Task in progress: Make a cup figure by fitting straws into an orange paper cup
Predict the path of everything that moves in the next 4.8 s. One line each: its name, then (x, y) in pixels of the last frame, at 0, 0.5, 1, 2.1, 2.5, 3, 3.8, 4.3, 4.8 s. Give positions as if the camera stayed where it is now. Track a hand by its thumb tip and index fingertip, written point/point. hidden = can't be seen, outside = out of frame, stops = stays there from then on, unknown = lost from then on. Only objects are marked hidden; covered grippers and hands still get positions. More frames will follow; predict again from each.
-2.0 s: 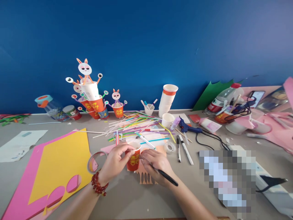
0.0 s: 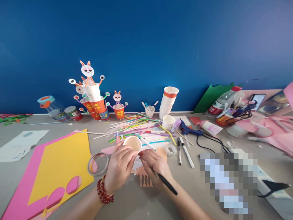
orange paper cup with yellow print: (133, 147) (133, 146) (133, 145) (134, 147) (134, 148) (138, 146) (146, 143) (143, 143) (142, 142)
black-handled scissors: (158, 175) (157, 166) (157, 168) (159, 168) (158, 169) (158, 170) (159, 169) (157, 173) (159, 166)
left hand: (134, 155)/(140, 153) (134, 154)/(140, 152) (134, 154)/(140, 152) (136, 155)/(141, 153) (137, 156)/(143, 154) (137, 156)/(140, 152) (139, 156)/(140, 160) (137, 153)/(139, 153) (140, 154)/(141, 154)
right hand: (143, 162)/(137, 161) (146, 156)/(138, 156) (144, 157)/(138, 157) (144, 157)/(139, 158) (144, 159)/(141, 163) (144, 157)/(140, 161) (146, 156)/(142, 164) (144, 160)/(140, 164) (146, 156)/(145, 166)

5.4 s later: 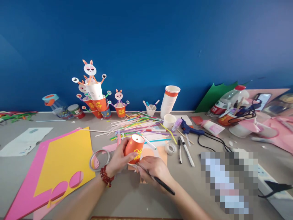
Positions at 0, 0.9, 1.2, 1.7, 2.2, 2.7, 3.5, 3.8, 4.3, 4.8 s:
orange paper cup with yellow print: (135, 149) (134, 149) (134, 150) (131, 152) (131, 153) (132, 150) (132, 153) stops
black-handled scissors: (155, 178) (156, 168) (156, 170) (159, 173) (159, 165) (161, 175) (160, 163) (160, 163) (159, 161) (157, 165)
left hand: (137, 153)/(135, 140) (138, 154)/(133, 140) (137, 154)/(132, 140) (139, 163)/(136, 146) (140, 165)/(135, 147) (136, 161)/(130, 139) (136, 161)/(130, 146) (136, 158)/(130, 144) (137, 163)/(129, 146) (135, 154)/(129, 142)
right hand: (140, 167)/(139, 173) (142, 159)/(139, 172) (143, 160)/(144, 170) (144, 161)/(145, 172) (145, 156)/(145, 172) (147, 160)/(145, 166) (147, 153)/(145, 170) (147, 154)/(146, 169) (146, 153)/(146, 168) (145, 157)/(148, 170)

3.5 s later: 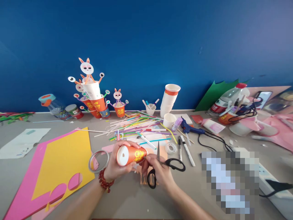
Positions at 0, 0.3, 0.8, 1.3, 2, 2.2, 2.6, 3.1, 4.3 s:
orange paper cup with yellow print: (131, 155) (132, 153) (131, 156) (130, 154) (129, 159) (130, 157) (128, 155) (130, 157) (130, 161)
black-handled scissors: (160, 164) (160, 164) (159, 162) (157, 166) (157, 179) (162, 177) (162, 170) (160, 172) (159, 180)
left hand: (136, 163)/(129, 147) (136, 159)/(130, 145) (137, 164)/(128, 148) (134, 155)/(128, 142) (134, 157)/(132, 146) (133, 151)/(132, 144) (126, 148)/(132, 144) (130, 151)/(133, 141) (135, 155)/(136, 149)
right hand: (147, 154)/(145, 171) (147, 154)/(146, 170) (146, 154)/(146, 169) (144, 158)/(148, 171) (142, 168)/(146, 176) (144, 167)/(150, 177) (148, 162)/(150, 176) (144, 166)/(148, 178) (141, 173)/(147, 183)

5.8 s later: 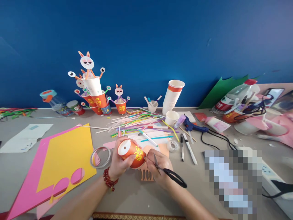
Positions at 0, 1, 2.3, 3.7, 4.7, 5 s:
orange paper cup with yellow print: (132, 153) (132, 155) (133, 150) (137, 151) stops
black-handled scissors: (161, 169) (161, 169) (164, 164) (163, 169) (165, 171) (163, 169)
left hand: (136, 155)/(129, 142) (136, 156)/(132, 143) (126, 142)/(129, 133) (138, 152)/(137, 141) (137, 150)/(138, 153) (138, 151)/(138, 154)
right hand: (147, 158)/(153, 168) (147, 160)/(153, 172) (153, 154)/(143, 152) (149, 158)/(143, 164) (150, 158)/(145, 164) (149, 158)/(146, 165)

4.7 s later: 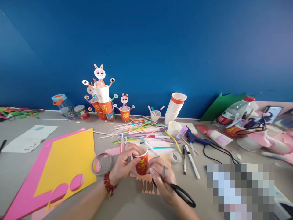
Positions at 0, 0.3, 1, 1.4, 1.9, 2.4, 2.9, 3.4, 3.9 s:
orange paper cup with yellow print: (141, 159) (141, 160) (141, 160) (140, 163) (140, 159) (139, 154) (138, 151) stops
black-handled scissors: (168, 182) (165, 180) (164, 178) (163, 178) (164, 174) (162, 171) (161, 169) (161, 174) (161, 169)
left hand: (140, 159)/(141, 161) (141, 159)/(141, 162) (142, 159)/(141, 163) (141, 159)/(140, 165) (141, 160)/(140, 164) (140, 159)/(142, 160) (140, 159)/(145, 158) (139, 159)/(144, 159) (139, 160)/(146, 156)
right hand: (153, 168)/(148, 174) (152, 167)/(148, 175) (151, 166)/(148, 174) (151, 165)/(148, 175) (151, 162)/(149, 174) (151, 158)/(146, 172) (151, 157)/(147, 170) (149, 161)/(143, 163) (151, 158)/(147, 170)

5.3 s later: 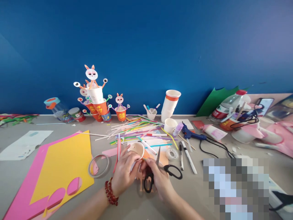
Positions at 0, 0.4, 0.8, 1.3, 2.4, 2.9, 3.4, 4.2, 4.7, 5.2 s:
orange paper cup with yellow print: (137, 152) (139, 152) (139, 155) (140, 162) (142, 152) (147, 153) (146, 150) (144, 148) stops
black-handled scissors: (158, 169) (158, 173) (158, 178) (158, 184) (160, 175) (159, 183) (160, 178) (160, 177) (160, 177) (160, 179)
left hand: (138, 161)/(142, 161) (139, 161)/(141, 163) (139, 160)/(140, 164) (139, 160)/(139, 165) (139, 163)/(142, 165) (140, 163)/(140, 165) (139, 164)/(140, 166) (139, 160)/(139, 157) (140, 159)/(142, 155) (140, 160)/(141, 154)
right hand: (147, 156)/(143, 170) (145, 160)/(142, 170) (143, 164)/(142, 170) (146, 164)/(148, 169) (146, 161)/(144, 173) (145, 166)/(144, 172) (146, 165)/(144, 176) (146, 163)/(144, 176) (147, 163)/(145, 173) (146, 164)/(146, 173)

